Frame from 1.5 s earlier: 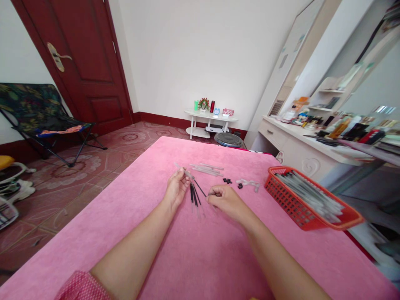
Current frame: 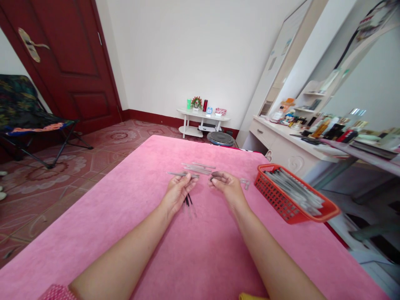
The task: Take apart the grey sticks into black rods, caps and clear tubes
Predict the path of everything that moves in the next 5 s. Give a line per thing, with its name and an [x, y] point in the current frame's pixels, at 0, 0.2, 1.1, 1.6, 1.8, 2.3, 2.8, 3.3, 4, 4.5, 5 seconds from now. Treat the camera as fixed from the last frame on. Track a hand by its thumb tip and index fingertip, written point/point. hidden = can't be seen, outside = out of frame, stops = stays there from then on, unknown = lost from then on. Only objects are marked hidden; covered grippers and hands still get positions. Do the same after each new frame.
small black cap: [212, 176] [208, 179] [210, 178] [208, 178] [207, 178] [204, 180] [205, 183] [204, 182] [206, 185] hidden hidden
left hand: [191, 176]/[190, 175] [193, 177]/[192, 176] [192, 177]/[192, 176] [192, 177]/[191, 175] [193, 177]/[192, 176] [195, 178]/[193, 177] stops
right hand: [213, 179]/[214, 176] [208, 181]/[208, 180] [211, 179]/[208, 174] [211, 179]/[210, 177] [207, 182]/[208, 178] [206, 184]/[206, 180] [208, 184]/[207, 187] [205, 185]/[204, 185] [207, 180]/[206, 190] [206, 181]/[207, 190] [204, 182]/[206, 189]

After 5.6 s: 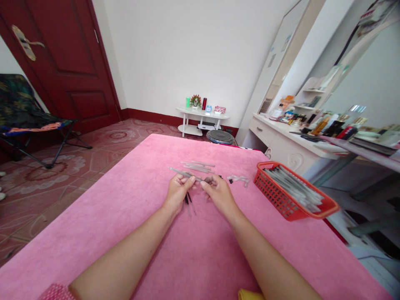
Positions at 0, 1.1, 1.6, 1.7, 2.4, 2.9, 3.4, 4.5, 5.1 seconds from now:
clear pen tube: [187, 175] [191, 172] [197, 174] [198, 175] [206, 178] [206, 180] [205, 181] [292, 178] hidden
clear pen cap: hidden [237, 179] [229, 169] [228, 168] [222, 171] [219, 175] hidden hidden hidden
right hand: [203, 181]/[205, 187] [238, 182]/[236, 180] [231, 168]/[231, 164] [230, 168]/[231, 166] [223, 171]/[222, 168] [220, 176]/[215, 178] [218, 179]/[217, 187] [299, 181]/[297, 179] [212, 177]/[207, 173]

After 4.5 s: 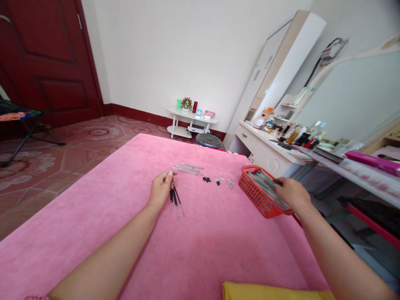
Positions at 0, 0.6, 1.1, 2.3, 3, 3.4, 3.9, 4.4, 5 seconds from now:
clear pen tube: hidden [185, 170] [183, 170] [159, 170] [163, 171] [175, 174] [170, 173] [172, 174] [177, 175]
black ink rod: [177, 196] [177, 196] [177, 196] [176, 189] [176, 191] [181, 177] hidden hidden hidden
small black cap: hidden hidden hidden [218, 183] [218, 183] [219, 182] [219, 182] [220, 182] [195, 180]
left hand: [173, 173]/[177, 174] [169, 170]/[174, 172] [176, 173]/[178, 173] [158, 168]/[159, 169] [163, 167]/[167, 168] [177, 173]/[177, 174] [172, 173]/[173, 173] [174, 173]/[175, 174] [180, 175]/[180, 175]
right hand: [275, 184]/[274, 181] [202, 179]/[196, 175] [192, 180]/[191, 178] [183, 205]/[180, 210] [188, 203]/[185, 206] [203, 179]/[200, 182] [219, 183]/[219, 182] [220, 184]/[217, 182] [196, 183]/[197, 181]

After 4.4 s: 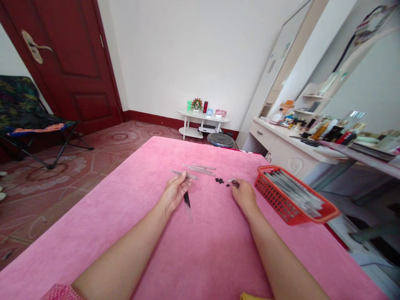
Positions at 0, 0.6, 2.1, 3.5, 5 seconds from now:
clear pen tube: [184, 175] [188, 176] [189, 177] [192, 177] [194, 179]
small black cap: [233, 183] [207, 181] [206, 183] [207, 183] [209, 187]
left hand: [186, 174]/[186, 175] [191, 176]/[191, 176] [193, 177]/[192, 176] [196, 180]/[196, 178] [197, 182]/[197, 179]
right hand: [234, 186]/[231, 183] [208, 184]/[208, 182] [207, 185]/[209, 183] [209, 184]/[209, 188] [211, 182]/[209, 193]

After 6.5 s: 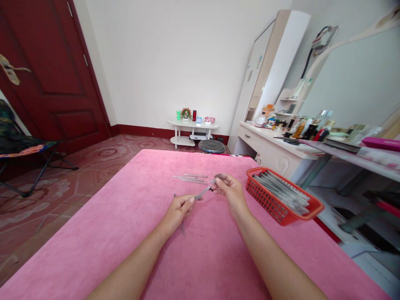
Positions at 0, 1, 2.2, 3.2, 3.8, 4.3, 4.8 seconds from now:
clear pen tube: [199, 197] [198, 196] [196, 197] [271, 182] hidden hidden hidden
clear pen cap: [213, 182] [210, 190] hidden hidden hidden hidden hidden
clear pen tube: hidden hidden [191, 181] [191, 181] [191, 181] [181, 189] [164, 187]
left hand: [195, 198]/[201, 199] [193, 198]/[198, 207] [156, 183]/[174, 183] [159, 184]/[175, 186] [160, 184]/[175, 185] [181, 189]/[184, 189] [163, 183]/[169, 185]
right hand: [217, 179]/[216, 177] [209, 191]/[205, 194] [218, 201]/[215, 204] [272, 180]/[271, 180] [204, 187]/[201, 182] [193, 198]/[190, 196] [183, 219]/[188, 216]

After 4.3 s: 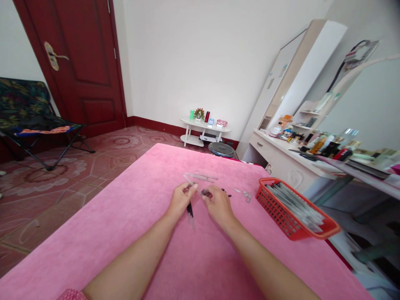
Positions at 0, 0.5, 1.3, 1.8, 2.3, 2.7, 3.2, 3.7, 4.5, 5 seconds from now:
clear pen tube: [194, 187] [179, 181] [178, 181] [179, 181] [181, 181] [192, 186] [186, 185] [186, 186] [189, 186] [192, 188]
black ink rod: hidden [191, 203] [199, 200] [196, 203] [205, 195] [205, 193] [194, 187] hidden hidden hidden
small black cap: [229, 196] [229, 196] [229, 196] [229, 196] [229, 196] [229, 196] [229, 196] [231, 195] [215, 194] [212, 194]
left hand: [197, 186]/[198, 186] [180, 177]/[184, 180] [178, 176]/[181, 179] [180, 177]/[184, 180] [184, 179]/[186, 181] [202, 190]/[202, 189] [195, 186]/[195, 185] [192, 185]/[192, 184] [199, 188]/[199, 187] [203, 191]/[201, 190]
right hand: [206, 197]/[203, 194] [195, 215]/[199, 213] [206, 212]/[204, 213] [205, 215]/[202, 216] [217, 197]/[215, 200] [216, 196]/[213, 198] [234, 196]/[230, 189] [234, 198]/[229, 195] [216, 196]/[214, 194] [213, 198]/[211, 194]

